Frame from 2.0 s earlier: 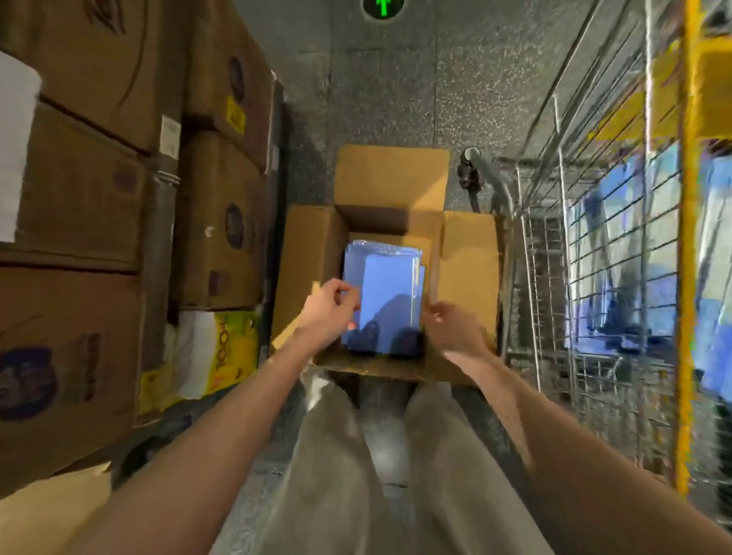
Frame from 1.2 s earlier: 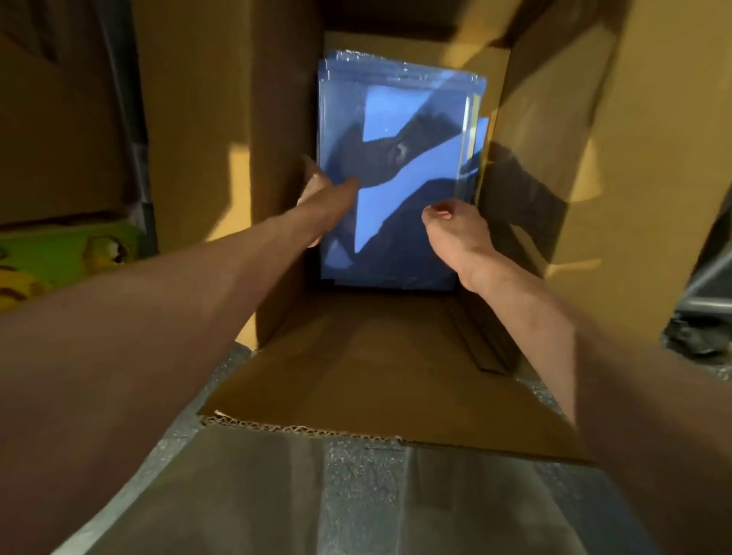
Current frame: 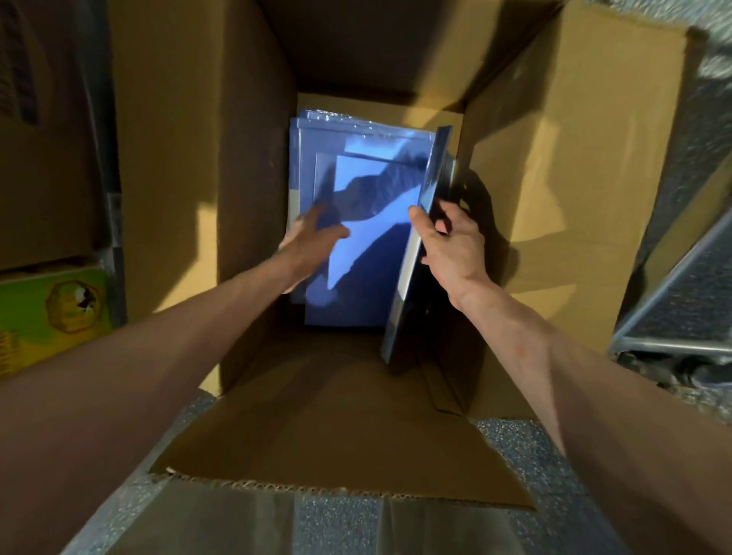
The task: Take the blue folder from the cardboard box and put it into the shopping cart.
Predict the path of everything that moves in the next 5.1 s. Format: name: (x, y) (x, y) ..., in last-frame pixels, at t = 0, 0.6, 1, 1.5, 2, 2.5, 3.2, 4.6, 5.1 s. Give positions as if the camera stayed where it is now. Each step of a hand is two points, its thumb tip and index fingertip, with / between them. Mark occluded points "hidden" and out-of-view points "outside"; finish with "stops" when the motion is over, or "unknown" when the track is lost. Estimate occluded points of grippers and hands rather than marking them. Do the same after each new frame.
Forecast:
bunch of blue folders: (416, 243) (381, 244) (412, 252) (398, 243) (450, 241) hidden hidden hidden hidden
left hand: (354, 229)/(335, 206) (329, 200)/(343, 221) (324, 206)/(388, 235) (317, 191)/(357, 208) (379, 216)/(392, 228) unknown
right hand: (410, 206)/(417, 202) (388, 203)/(406, 201) (395, 246)/(417, 244) (358, 293)/(399, 258) (419, 291)/(434, 291) unknown

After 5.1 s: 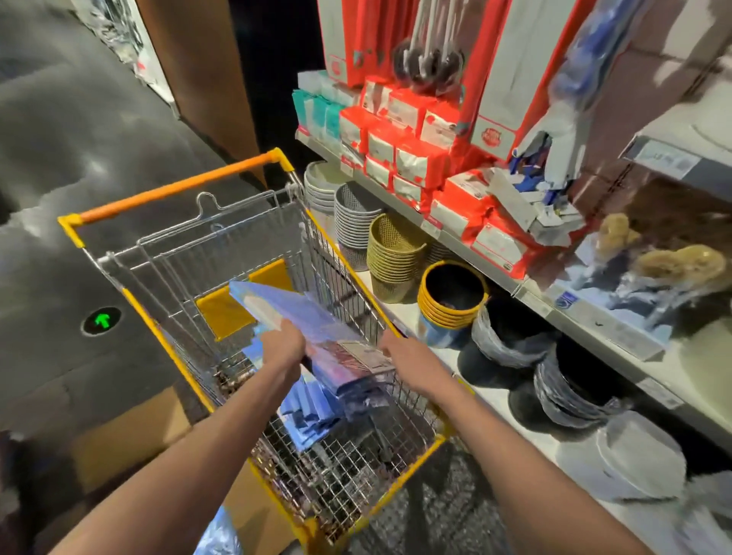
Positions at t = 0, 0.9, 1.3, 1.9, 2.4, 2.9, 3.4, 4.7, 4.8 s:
bunch of blue folders: (318, 341) (337, 326) stops
bunch of blue folders: (217, 536) (217, 536) (217, 536) (217, 536) (217, 536) (217, 536) (217, 536) (228, 506) (224, 507)
left hand: (283, 321)/(283, 335) (319, 321)/(322, 327) (310, 313)/(313, 323) (128, 552)/(144, 546) outside outside outside (150, 549)/outside (153, 550)/outside
right hand: (390, 333)/(384, 356) (370, 314)/(366, 327) (338, 322)/(344, 344) (190, 523)/(205, 539) outside outside outside (164, 517)/(187, 497) (165, 519)/(183, 506)

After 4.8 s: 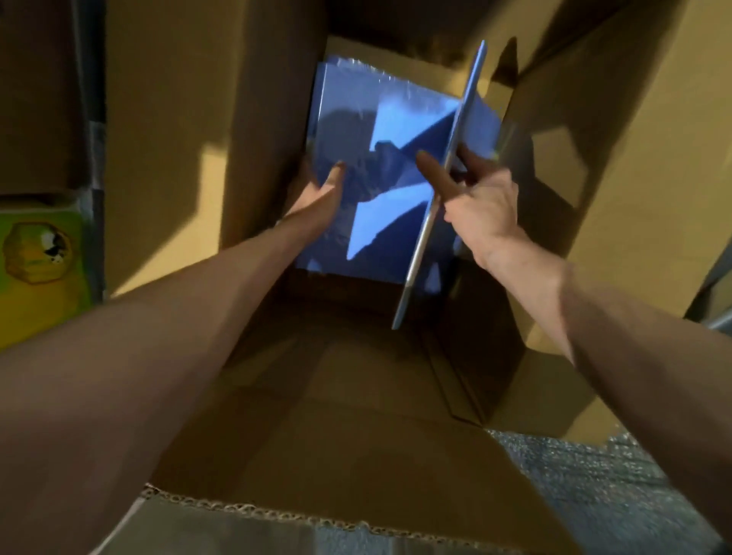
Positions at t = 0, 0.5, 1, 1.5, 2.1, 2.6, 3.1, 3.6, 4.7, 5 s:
bunch of blue folders: (437, 189) (415, 179) (459, 193) (544, 216) hidden hidden hidden hidden hidden outside
left hand: (339, 162)/(315, 160) (331, 133)/(359, 156) (392, 149)/(443, 214) (446, 147)/(467, 115) unknown
right hand: (418, 151)/(439, 148) (408, 148)/(430, 152) (417, 236)/(464, 198) (591, 246)/(583, 247) unknown

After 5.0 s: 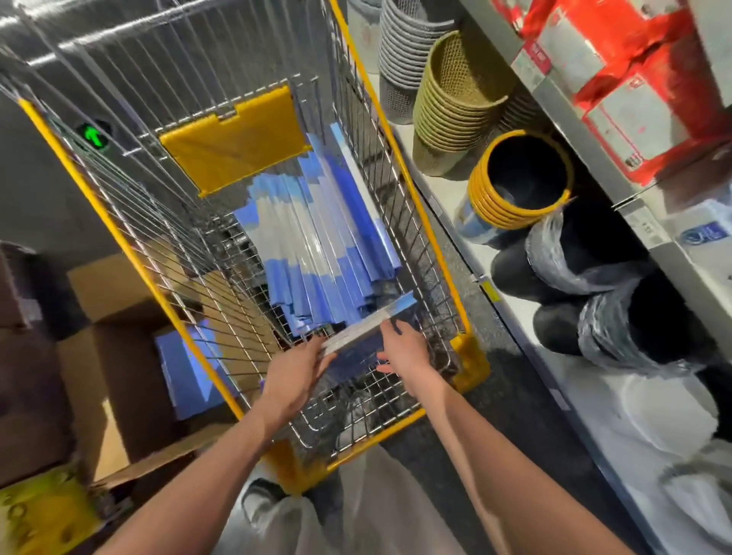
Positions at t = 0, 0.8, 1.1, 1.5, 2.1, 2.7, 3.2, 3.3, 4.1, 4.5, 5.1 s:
bunch of blue folders: (364, 338) (333, 356) stops
bunch of blue folders: (194, 368) (194, 368) (194, 368) (194, 368) (194, 368) (194, 368) (202, 357) (203, 357) (192, 359) (139, 356) (130, 345)
left hand: (335, 349)/(326, 347) outside outside outside (125, 386)/(126, 387) (189, 370)/(172, 368) (187, 372)/(167, 374) (187, 368)/(174, 370) (188, 351)/(190, 370) (138, 344)/(136, 362) (108, 340)/(137, 348)
right hand: (384, 320)/(393, 320) outside/(18, 429) outside outside/(12, 442) (134, 372)/(146, 387) (211, 356)/(218, 361) (211, 348)/(220, 349) (210, 348)/(219, 349) (200, 351)/(208, 358) (152, 352)/(159, 362) (130, 369)/(136, 362)

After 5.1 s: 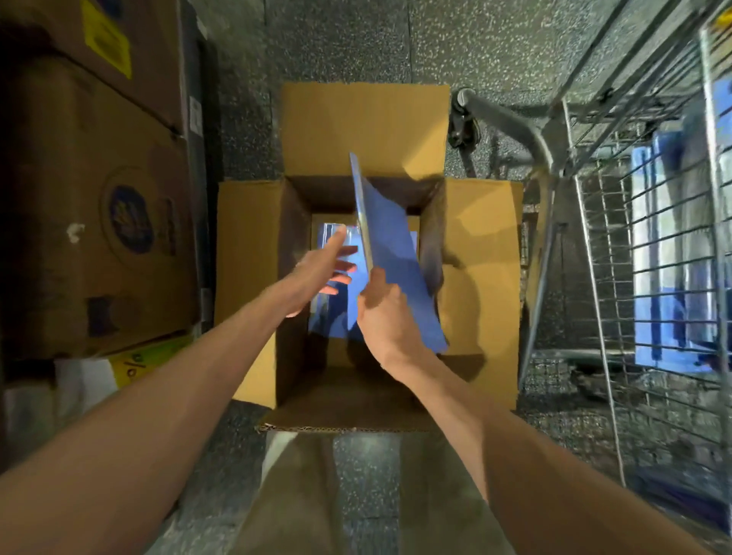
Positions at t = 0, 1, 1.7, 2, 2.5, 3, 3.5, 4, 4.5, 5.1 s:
bunch of blue folders: (391, 257) (383, 243) (400, 269) (407, 269) (425, 299) hidden hidden hidden hidden hidden
left hand: (343, 226)/(362, 254) (339, 267)/(330, 269) (374, 248)/(396, 273) (373, 252)/(380, 254) (374, 274)/(415, 168) unknown
right hand: (370, 294)/(372, 282) (367, 287)/(373, 272) (381, 286)/(395, 273) (399, 297)/(408, 287) (438, 281)/(449, 275) unknown

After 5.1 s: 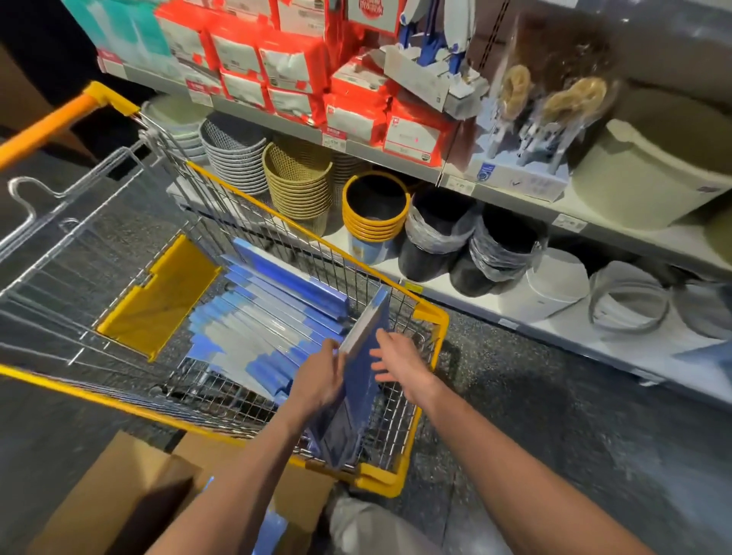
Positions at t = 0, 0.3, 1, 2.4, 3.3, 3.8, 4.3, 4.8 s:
bunch of blue folders: (352, 378) (341, 404) stops
blue folder: (265, 529) (265, 529) (265, 529) (219, 533) outside outside outside (386, 366)
left hand: (344, 351)/(337, 349) (267, 355)/(271, 349) outside outside outside outside outside outside/(246, 524)
right hand: (382, 331)/(379, 343) (321, 330)/(320, 337) outside (249, 527)/(253, 511) outside outside outside (440, 478)/outside

